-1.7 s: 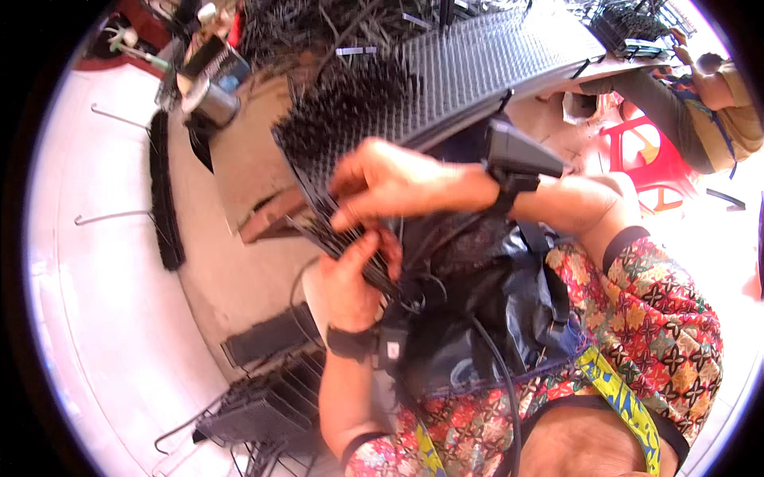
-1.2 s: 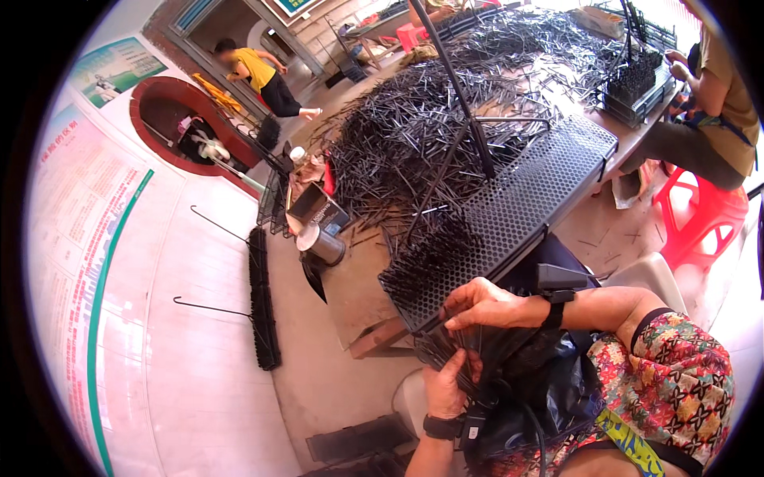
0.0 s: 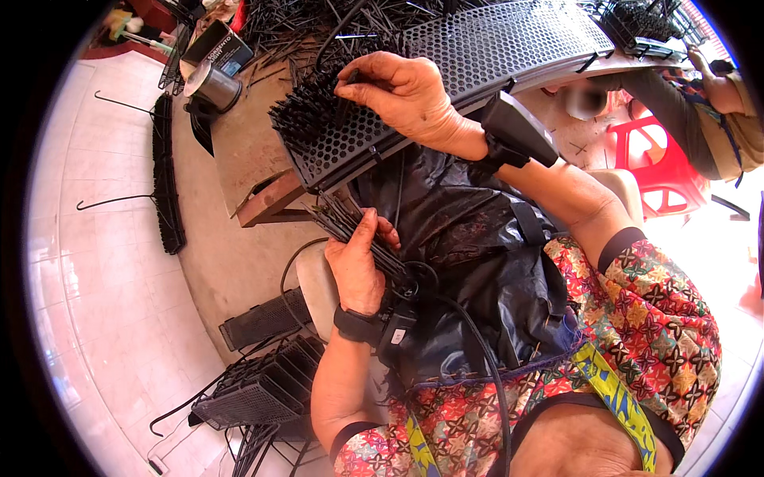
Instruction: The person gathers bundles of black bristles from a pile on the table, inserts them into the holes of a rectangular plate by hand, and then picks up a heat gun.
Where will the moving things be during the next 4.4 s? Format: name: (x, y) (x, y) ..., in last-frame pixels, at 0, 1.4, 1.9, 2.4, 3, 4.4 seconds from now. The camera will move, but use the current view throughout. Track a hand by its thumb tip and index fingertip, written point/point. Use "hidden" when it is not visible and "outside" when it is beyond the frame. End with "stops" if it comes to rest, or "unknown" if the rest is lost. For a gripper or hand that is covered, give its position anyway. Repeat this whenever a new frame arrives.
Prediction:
bundle of black bristles: (361, 238) (330, 232) (333, 232) (337, 232) (348, 237) (371, 216)
left hand: (369, 214)/(372, 215) (330, 205)/(338, 209) (334, 206)/(342, 210) (340, 207)/(347, 208) (358, 206)/(365, 205) (385, 196)/(390, 192)
right hand: (345, 90)/(340, 79) (336, 109)/(330, 95) (336, 121)/(327, 112) (315, 111)/(309, 101) (335, 124)/(321, 115) (394, 97)/(390, 87)

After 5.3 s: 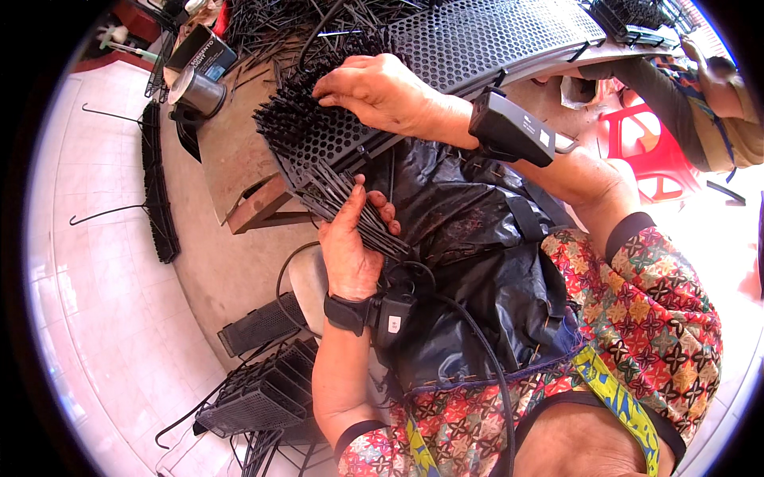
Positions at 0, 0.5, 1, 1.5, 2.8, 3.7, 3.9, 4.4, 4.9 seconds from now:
left hand: (358, 188)/(364, 181) (359, 191)/(366, 186) (364, 190)/(369, 184) (360, 193)/(368, 186) (368, 191)/(377, 178) (378, 193)/(388, 182) (380, 192)/(389, 184) (383, 191)/(393, 185) (387, 194)/(398, 189)
right hand: (327, 100)/(316, 89) (329, 118)/(329, 98) (371, 142)/(370, 144) (363, 59)/(359, 49) (327, 89)/(334, 82) (359, 163)/(358, 157) (370, 160)/(369, 161) (379, 156)/(377, 160) (376, 180)/(377, 181)

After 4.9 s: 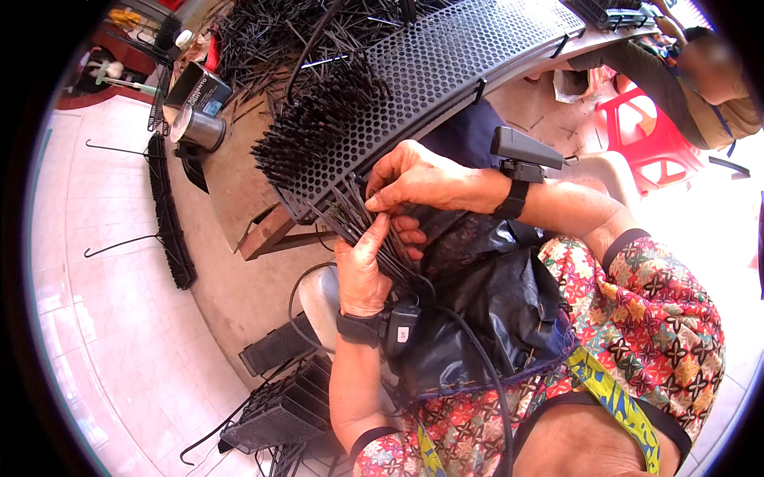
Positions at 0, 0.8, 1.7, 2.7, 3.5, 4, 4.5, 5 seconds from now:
left hand: (381, 214)/(393, 208) (361, 211)/(369, 204) (369, 210)/(379, 203) (370, 212)/(380, 203) (371, 208)/(385, 201) (374, 208)/(388, 199) (391, 214)/(398, 205) (388, 213)/(389, 210)
right hand: (371, 202)/(373, 202) (330, 109)/(325, 102) (293, 135)/(306, 123) (312, 139)/(322, 129) (299, 136)/(315, 120) (331, 151)/(337, 138) (369, 177)/(369, 175) (380, 176)/(377, 172)

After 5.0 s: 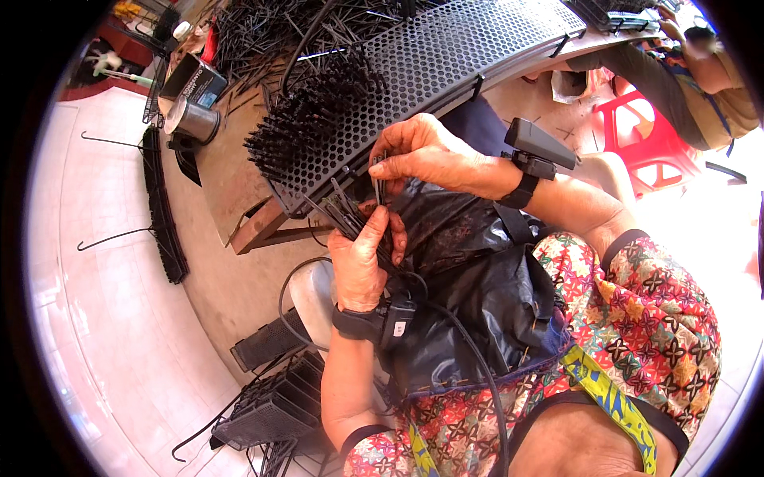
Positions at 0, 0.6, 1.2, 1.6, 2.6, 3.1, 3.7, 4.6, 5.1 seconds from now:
small bunch of black bristles: (380, 187) (372, 95) (370, 90) (370, 89) (366, 103) (373, 110) hidden hidden hidden
left hand: (381, 209)/(381, 206) (361, 206)/(369, 201) (363, 207)/(371, 201) (362, 206)/(371, 201) (364, 207)/(371, 201) (365, 208)/(372, 201) (367, 208)/(375, 202) (383, 210)/(391, 203) (373, 205)/(382, 200)
right hand: (374, 171)/(371, 167) (385, 65)/(383, 62) (372, 76)/(370, 66) (380, 70)/(376, 64) (385, 95)/(377, 88) (390, 110)/(383, 103) (333, 98)/(335, 86) (369, 130)/(366, 136) (337, 100)/(336, 87)

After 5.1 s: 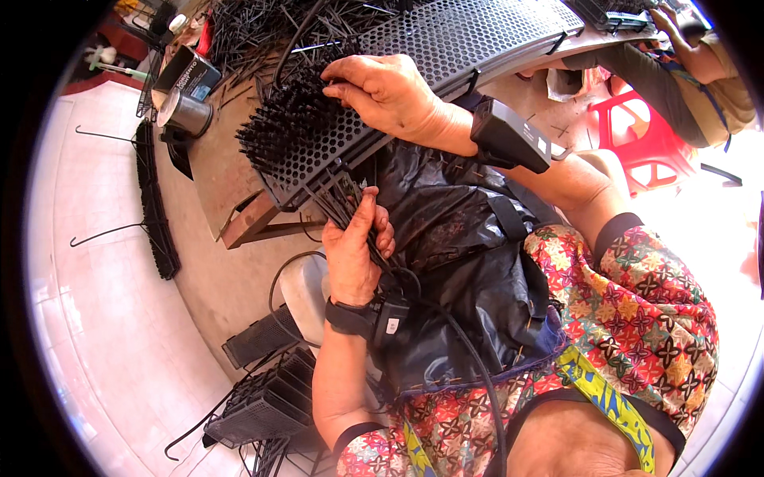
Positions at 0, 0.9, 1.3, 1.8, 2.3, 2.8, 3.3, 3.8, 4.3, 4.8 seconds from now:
bundle of black bristles: (355, 222) (337, 228) (290, 265) (275, 285) (280, 269) (304, 258) (308, 248) (309, 253) (316, 255) (319, 253)
left hand: (367, 198)/(376, 193) (354, 213)/(365, 200) (292, 259)/(313, 228) (276, 263)/(287, 248) (261, 245)/(270, 238) (304, 227)/(314, 225) (305, 224)/(315, 221) (304, 223)/(320, 219) (316, 224)/(331, 216) (320, 223)/(337, 213)
right hand: (333, 91)/(332, 77) (331, 183)/(332, 186) (288, 218)/(277, 212) (264, 185)/(266, 184) (272, 125)/(270, 119) (261, 160)/(260, 153) (276, 193)/(276, 171) (264, 124)/(268, 112) (283, 177)/(280, 163) (277, 110)/(283, 101)

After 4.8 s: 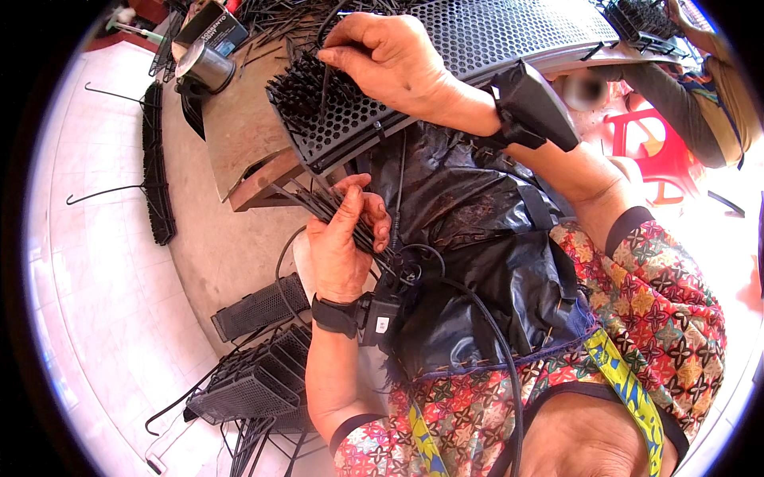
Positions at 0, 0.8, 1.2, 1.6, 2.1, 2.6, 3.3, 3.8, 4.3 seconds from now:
bundle of black bristles: (343, 218) (357, 205) (360, 205) (360, 205) (364, 204) (363, 204) (359, 211) (355, 209) (344, 212)
left hand: (350, 186)/(366, 179) (379, 182)/(392, 176) (378, 177)/(389, 170) (380, 178)/(391, 171) (384, 179)/(395, 173) (383, 179)/(393, 173) (369, 178)/(373, 168) (353, 178)/(369, 163) (348, 180)/(369, 177)
right hand: (325, 59)/(332, 52) (332, 135)/(329, 125) (320, 58)/(323, 45) (325, 119)/(314, 102) (342, 55)/(347, 53) (330, 97)/(329, 84) (311, 67)/(310, 58) (315, 122)/(303, 111) (333, 162)/(348, 150)

